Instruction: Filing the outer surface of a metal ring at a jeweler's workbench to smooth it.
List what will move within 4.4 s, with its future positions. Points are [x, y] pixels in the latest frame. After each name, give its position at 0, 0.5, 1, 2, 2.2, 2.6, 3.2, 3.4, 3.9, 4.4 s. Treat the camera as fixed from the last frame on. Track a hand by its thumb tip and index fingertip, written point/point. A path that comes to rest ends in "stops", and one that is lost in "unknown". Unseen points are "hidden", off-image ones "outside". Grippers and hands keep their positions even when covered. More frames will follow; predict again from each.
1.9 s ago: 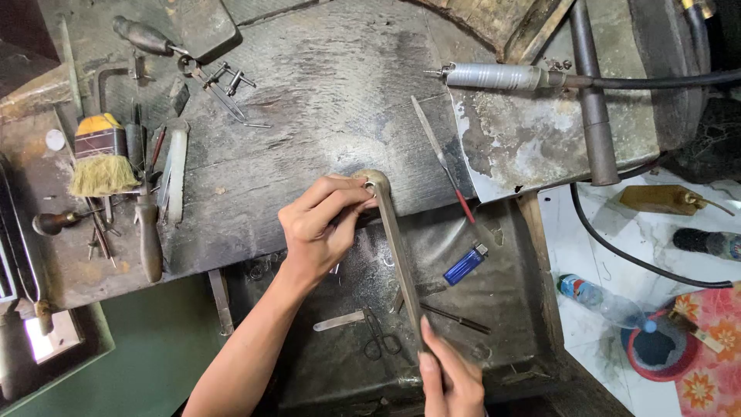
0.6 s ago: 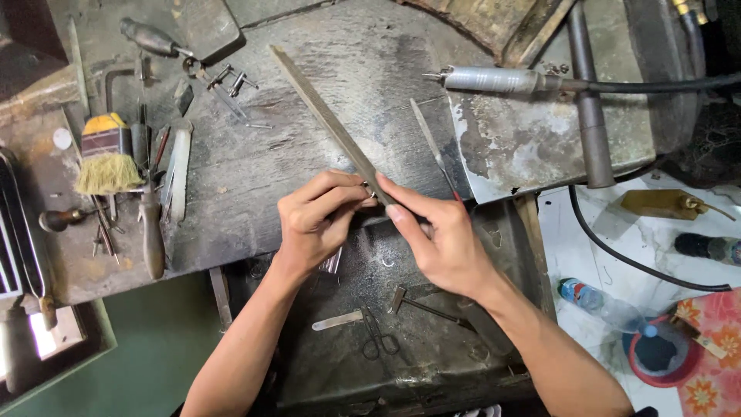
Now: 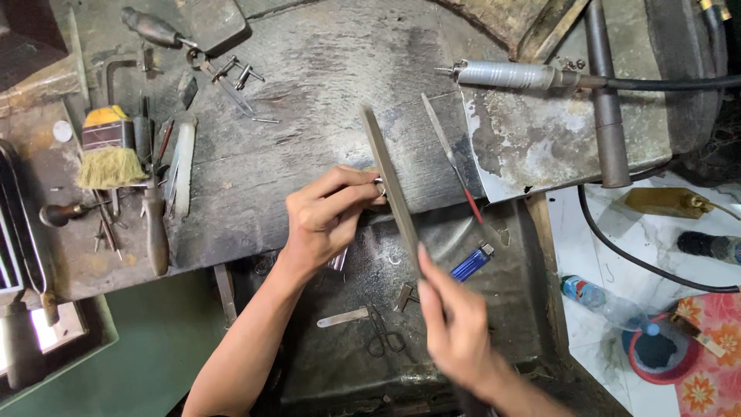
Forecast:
large flat metal file: [409, 235] [431, 259] [391, 179] [399, 194] [431, 259] [390, 195] [417, 306] [401, 211] [432, 284] [387, 184]
right hand: [417, 289]/[415, 254] [436, 321]/[440, 285] [413, 215]/[395, 184] [415, 239]/[410, 200] [434, 322]/[439, 287] [409, 247]/[401, 210] [423, 355]/[426, 328] [411, 263]/[407, 231] [436, 339]/[442, 305] [405, 216]/[390, 189]

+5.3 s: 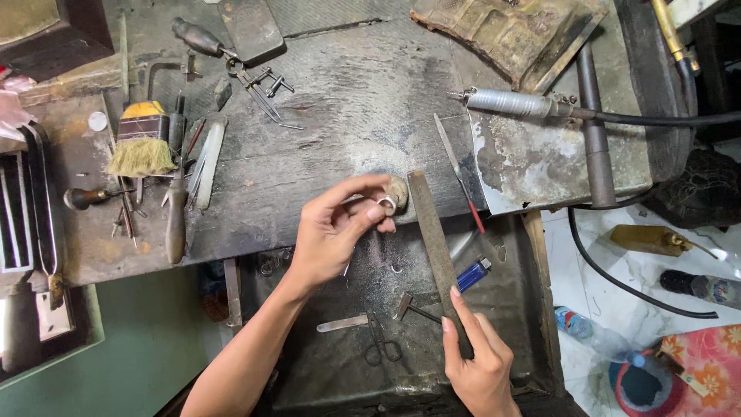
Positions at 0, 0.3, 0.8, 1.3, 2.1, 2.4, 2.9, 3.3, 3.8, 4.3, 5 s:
large flat metal file: [446, 284] [445, 283] [445, 284] [428, 298] [436, 299] [408, 214] [439, 274] [397, 171] [426, 306] [410, 186] [400, 179]
silver metal ring: [386, 205] [389, 204] [395, 193] [394, 187] [394, 190] stops
left hand: [381, 214]/[384, 180] [399, 219]/[391, 195] [399, 208]/[394, 193] [390, 198]/[394, 190] [392, 202]/[394, 196] [389, 203]/[393, 196] [389, 203]/[393, 194] [388, 192]/[392, 205] [392, 200]/[393, 192] [390, 202]/[395, 194] [387, 193]/[391, 203]
right hand: [448, 324]/[452, 292] [447, 325]/[454, 292] [452, 330]/[455, 296] [436, 349]/[437, 315] [441, 350]/[447, 311] [412, 264]/[413, 233] [443, 334]/[447, 295] [410, 215]/[400, 189] [434, 362]/[437, 328] [422, 232]/[420, 195] [419, 214]/[404, 188]

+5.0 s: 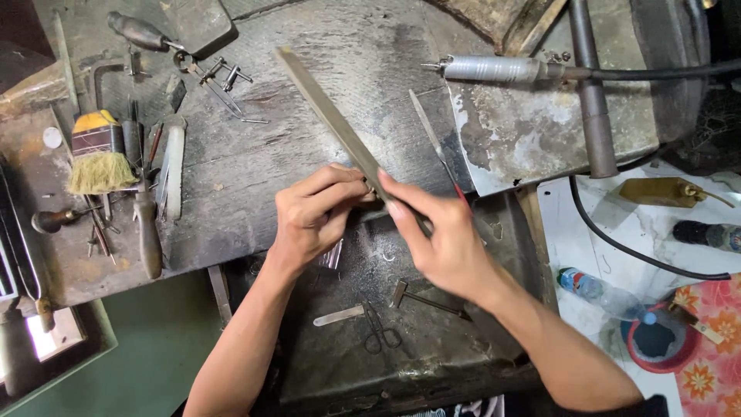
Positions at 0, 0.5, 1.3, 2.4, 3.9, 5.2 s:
large flat metal file: [370, 170] [419, 302] [418, 300] [387, 201] [415, 298] [377, 178]
left hand: [361, 185]/[366, 196] [372, 195]/[368, 184] [365, 195]/[369, 185] [367, 198]/[367, 188] [372, 199]/[368, 188] [362, 192]/[364, 199]
right hand: [394, 206]/[376, 180] [429, 352]/[431, 319] [427, 349]/[431, 316] [398, 254]/[394, 220] [430, 355]/[429, 316] [403, 222]/[384, 188]

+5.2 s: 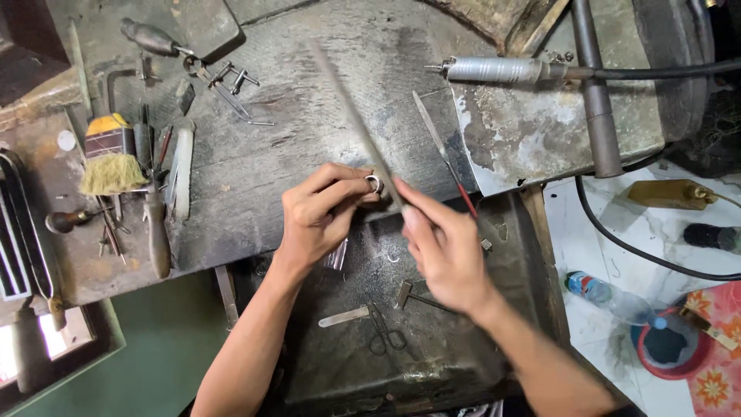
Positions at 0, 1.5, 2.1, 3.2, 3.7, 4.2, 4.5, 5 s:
large flat metal file: [384, 171] [382, 172] [410, 229] [440, 278] stops
silver metal ring: [373, 183] [374, 183] [377, 183] [365, 226] [377, 215] [376, 220] stops
left hand: [369, 186]/[372, 193] [359, 196]/[370, 189] [360, 196]/[374, 185] [353, 228]/[352, 195] [370, 230]/[374, 208] [375, 237]/[370, 207] [376, 236]/[368, 202] [370, 230]/[363, 209]
right hand: [411, 215]/[391, 182] [403, 217]/[394, 176] [417, 279]/[416, 243] [372, 229]/[364, 212] [375, 219]/[376, 217] [378, 224]/[375, 223] [374, 221]/[371, 223] [373, 222]/[392, 211]

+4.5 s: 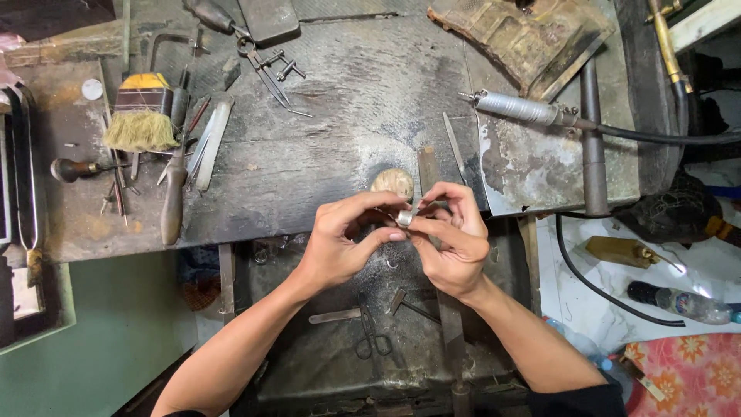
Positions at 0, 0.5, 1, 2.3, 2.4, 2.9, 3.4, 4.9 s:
silver metal ring: [404, 218] [399, 219] [403, 220] [399, 221] [401, 221] [402, 218] [366, 226] [396, 250]
left hand: [405, 231]/[402, 200] [395, 226]/[392, 206] [406, 234]/[400, 229] [399, 233]/[389, 221] [397, 231]/[386, 199] [397, 227]/[392, 195] [351, 195]/[379, 195] [380, 232]/[424, 202]
right hand: [400, 219]/[400, 219] [402, 219]/[420, 212] [410, 221]/[412, 214] [402, 227]/[406, 209] [399, 231]/[405, 211] [404, 220]/[408, 207] [409, 232]/[414, 195] [386, 256]/[397, 240]

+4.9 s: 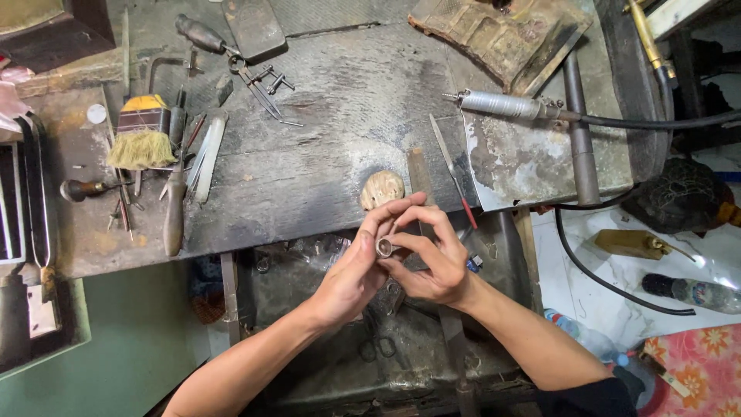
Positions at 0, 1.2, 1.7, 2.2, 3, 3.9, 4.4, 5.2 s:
large flat metal file: [443, 286] [438, 262] [442, 267] [419, 289] [432, 229] [427, 211] [418, 242] [419, 288]
silver metal ring: [384, 247] [392, 183] stops
left hand: [365, 230]/[410, 199] [404, 200]/[392, 187] [393, 193]/[393, 183] [387, 193]/[393, 185] [390, 192]/[393, 184] [394, 198]/[393, 185] [378, 192]/[391, 183] [380, 191]/[391, 182]
right hand: [375, 254]/[386, 238] [446, 304]/[471, 270] [448, 315]/[450, 281] [428, 335]/[427, 305] [435, 284]/[438, 250] [426, 264]/[432, 230] [420, 287]/[423, 257] [424, 329]/[427, 298]

